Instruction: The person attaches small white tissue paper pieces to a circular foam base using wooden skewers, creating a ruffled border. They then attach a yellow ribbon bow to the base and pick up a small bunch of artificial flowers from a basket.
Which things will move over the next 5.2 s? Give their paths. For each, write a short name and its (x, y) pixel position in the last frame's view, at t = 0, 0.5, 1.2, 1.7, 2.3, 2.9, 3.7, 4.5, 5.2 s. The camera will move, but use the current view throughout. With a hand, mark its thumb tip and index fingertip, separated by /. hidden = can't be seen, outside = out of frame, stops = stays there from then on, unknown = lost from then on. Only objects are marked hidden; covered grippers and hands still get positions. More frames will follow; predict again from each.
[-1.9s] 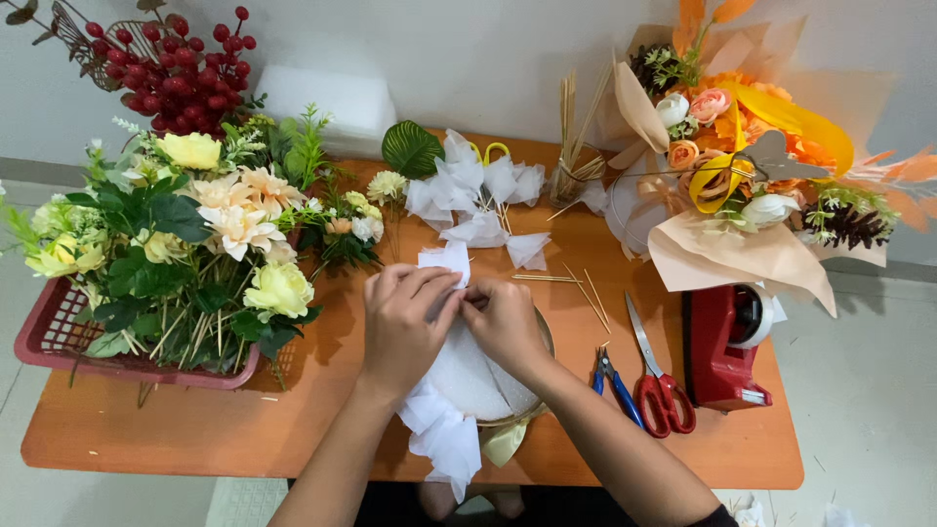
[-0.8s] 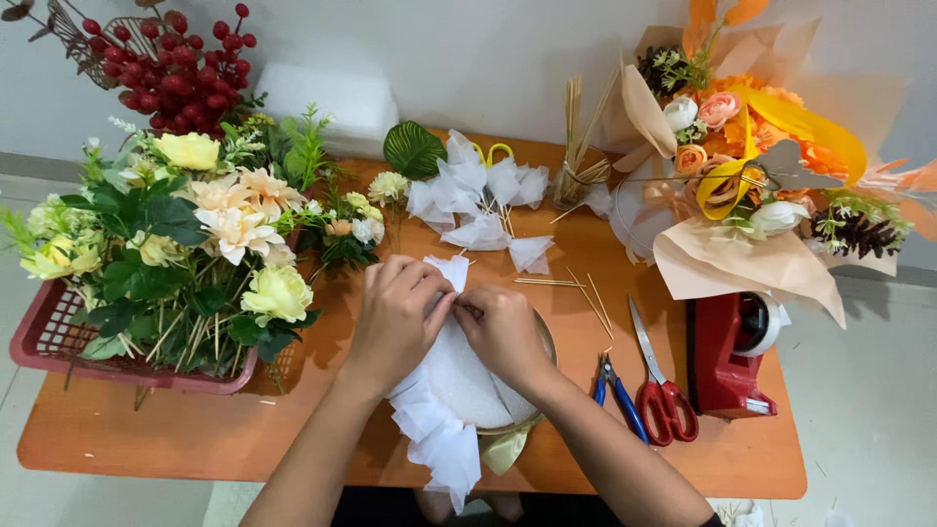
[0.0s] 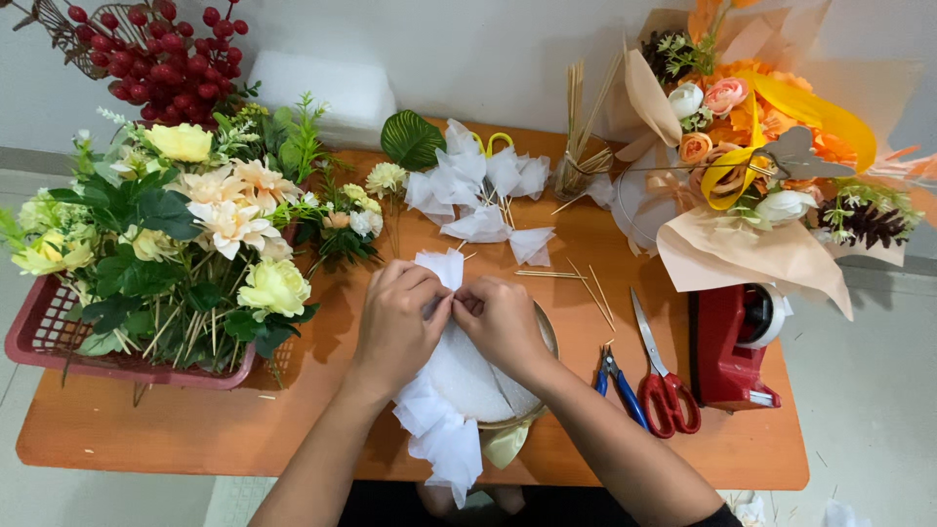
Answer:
white tissue piece on skewer: (530, 244) (530, 244) (516, 239) (527, 244) (545, 236) (497, 238) (483, 251) (478, 254) (476, 256)
left hand: (451, 295)/(449, 300) (450, 305)/(446, 295) (434, 297)/(438, 288) (451, 301)/(469, 285) (441, 314)/(465, 278) (459, 297)/(465, 286) (470, 270)/(477, 271) (466, 273)/(470, 277) (467, 277)/(466, 285)
right hand: (456, 305)/(457, 303) (458, 315)/(458, 306) (507, 245)/(515, 231) (514, 242)/(526, 230) (566, 241)/(572, 233) (505, 285)/(514, 260) (476, 291)/(477, 279) (477, 290)/(473, 284) (473, 295)/(471, 289)

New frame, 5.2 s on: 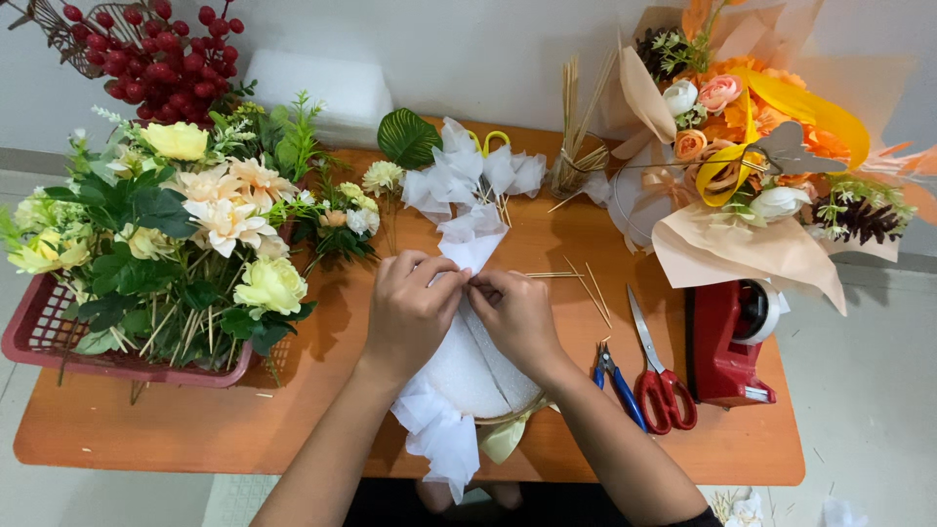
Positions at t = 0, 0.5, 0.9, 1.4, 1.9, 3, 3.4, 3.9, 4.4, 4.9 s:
white tissue piece on skewer: (499, 170) (499, 170) (499, 170) (499, 170) (499, 170) (499, 170) (499, 170) (499, 170) (503, 167) (522, 184)
left hand: (463, 272)/(463, 280) (458, 275)/(465, 285) (452, 274)/(465, 283) (449, 275)/(465, 286) (450, 276)/(464, 289) (454, 283)/(463, 294) (468, 293)/(481, 260) (442, 329)/(436, 280) stops
right hand: (470, 290)/(468, 284) (472, 291)/(471, 288) (475, 295)/(473, 290) (469, 289)/(472, 288) (467, 293)/(470, 290) (471, 291)/(474, 291) (539, 327)/(553, 286) (531, 242)/(522, 260) (502, 208)/(508, 221) (538, 236)/(534, 230)

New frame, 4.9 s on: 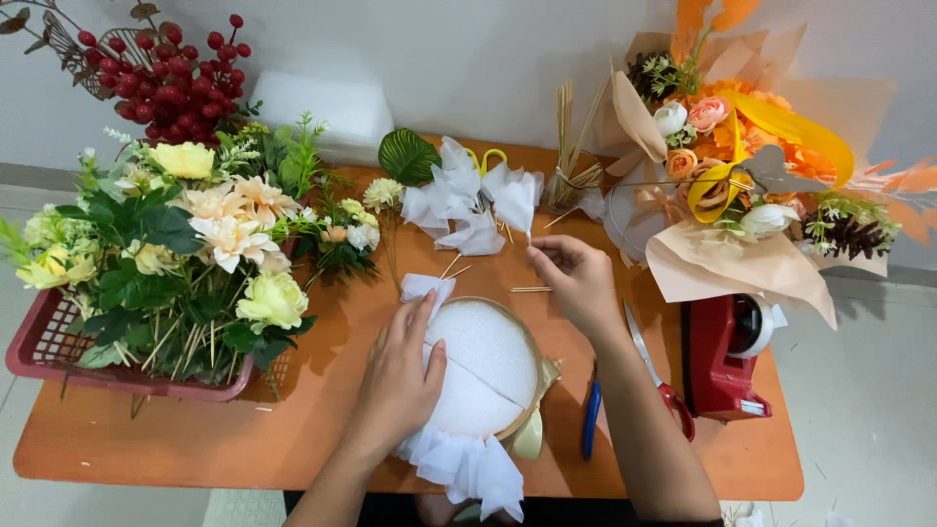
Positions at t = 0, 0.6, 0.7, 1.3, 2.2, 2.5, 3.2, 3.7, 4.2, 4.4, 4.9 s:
white tissue piece on skewer: (514, 203) (461, 274) (453, 267) (435, 259) (436, 262) (437, 265) (436, 272) (435, 274) (435, 278) stops
left hand: (440, 343)/(431, 292) (468, 296)/(454, 249) (466, 292)/(471, 273) (435, 312)/(414, 291) (424, 306)/(450, 282) (425, 308)/(446, 283) (425, 309)/(440, 298) (425, 309)/(440, 300) (428, 311)/(438, 305) (430, 311)/(440, 307) (431, 311)/(438, 314)
right hand: (530, 253)/(527, 247) (480, 320)/(475, 307) (470, 313)/(466, 300) (454, 299)/(451, 289) (446, 305)/(444, 298) (447, 304)/(447, 300) (444, 310)/(443, 305) (448, 317)/(449, 313) stops

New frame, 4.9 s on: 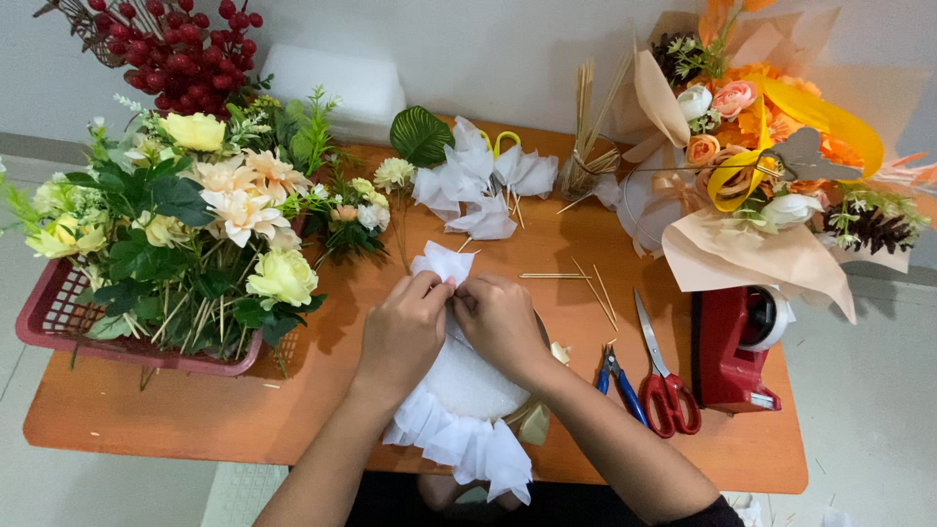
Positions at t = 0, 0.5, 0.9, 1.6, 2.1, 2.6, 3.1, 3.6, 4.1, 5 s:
white tissue piece on skewer: (483, 221) (483, 221) (483, 221) (483, 221) (483, 221) (483, 221) (484, 212) (490, 215) (543, 255) (498, 284)
left hand: (443, 292)/(450, 295) (447, 293)/(450, 296) (447, 292)/(450, 295) (444, 294)/(452, 290) (444, 302)/(450, 295) (438, 310)/(442, 305) (440, 301)/(455, 282) (439, 299)/(451, 282) (440, 302)/(451, 273) (448, 306)/(473, 283)
right hand: (458, 301)/(458, 298) (459, 302)/(459, 299) (457, 304)/(459, 299) (457, 299)/(459, 297) (460, 301)/(461, 303) (502, 269)/(500, 257) (464, 249)/(459, 240) (500, 238)/(503, 235) (578, 227)/(575, 217) (528, 316)/(529, 309)

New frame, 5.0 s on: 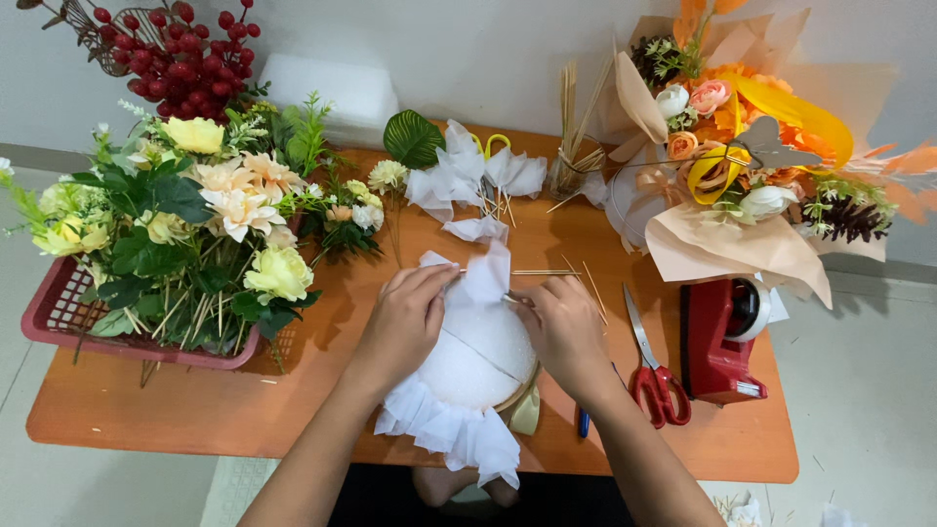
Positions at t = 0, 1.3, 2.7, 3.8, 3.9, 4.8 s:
white tissue piece on skewer: (486, 274) (453, 239) (455, 247) (458, 257) stops
right hand: (516, 305)/(516, 298) (457, 285)/(459, 275) (456, 287)/(457, 282) (458, 289)/(458, 289) stops

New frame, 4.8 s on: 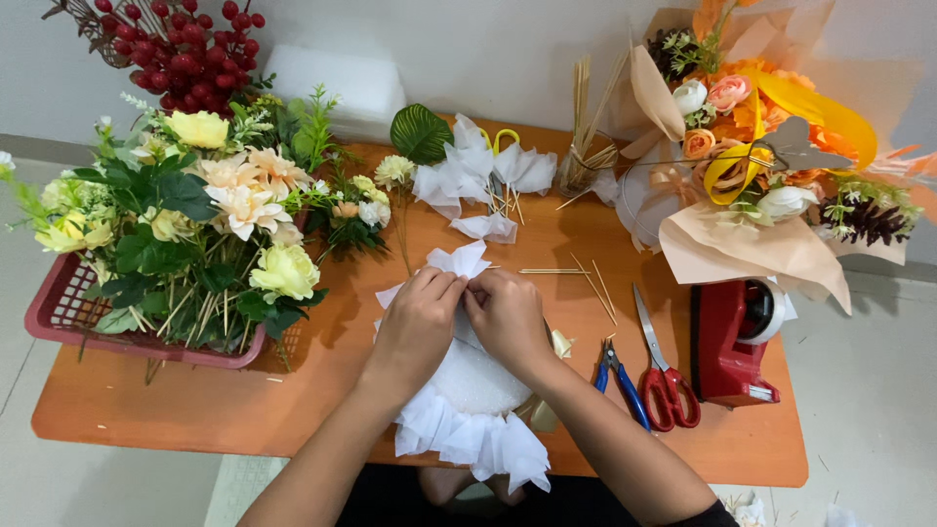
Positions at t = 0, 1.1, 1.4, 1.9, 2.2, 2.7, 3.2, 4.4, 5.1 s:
white tissue piece on skewer: (511, 167) (511, 167) (511, 167) (516, 166) (512, 163) (507, 179) (465, 234) (467, 235) (469, 241)
white tissue piece on skewer: (486, 228) (486, 228) (486, 228) (486, 228) (508, 236) (519, 235) stops
left hand: (454, 290)/(464, 282) (457, 282)/(478, 276) (459, 305)/(473, 273) (437, 306)/(462, 271) (434, 307)/(459, 273) (435, 306)/(456, 276) (474, 282)/(485, 263) (451, 277)/(471, 269) (458, 274)/(470, 276)
right hand: (466, 295)/(468, 294) (489, 296)/(482, 278) (494, 283)/(489, 278) (504, 197)/(509, 204) (508, 193)/(511, 193) (535, 210)/(529, 202) (486, 275)/(489, 264) (475, 282)/(472, 276) (472, 284)/(471, 279)

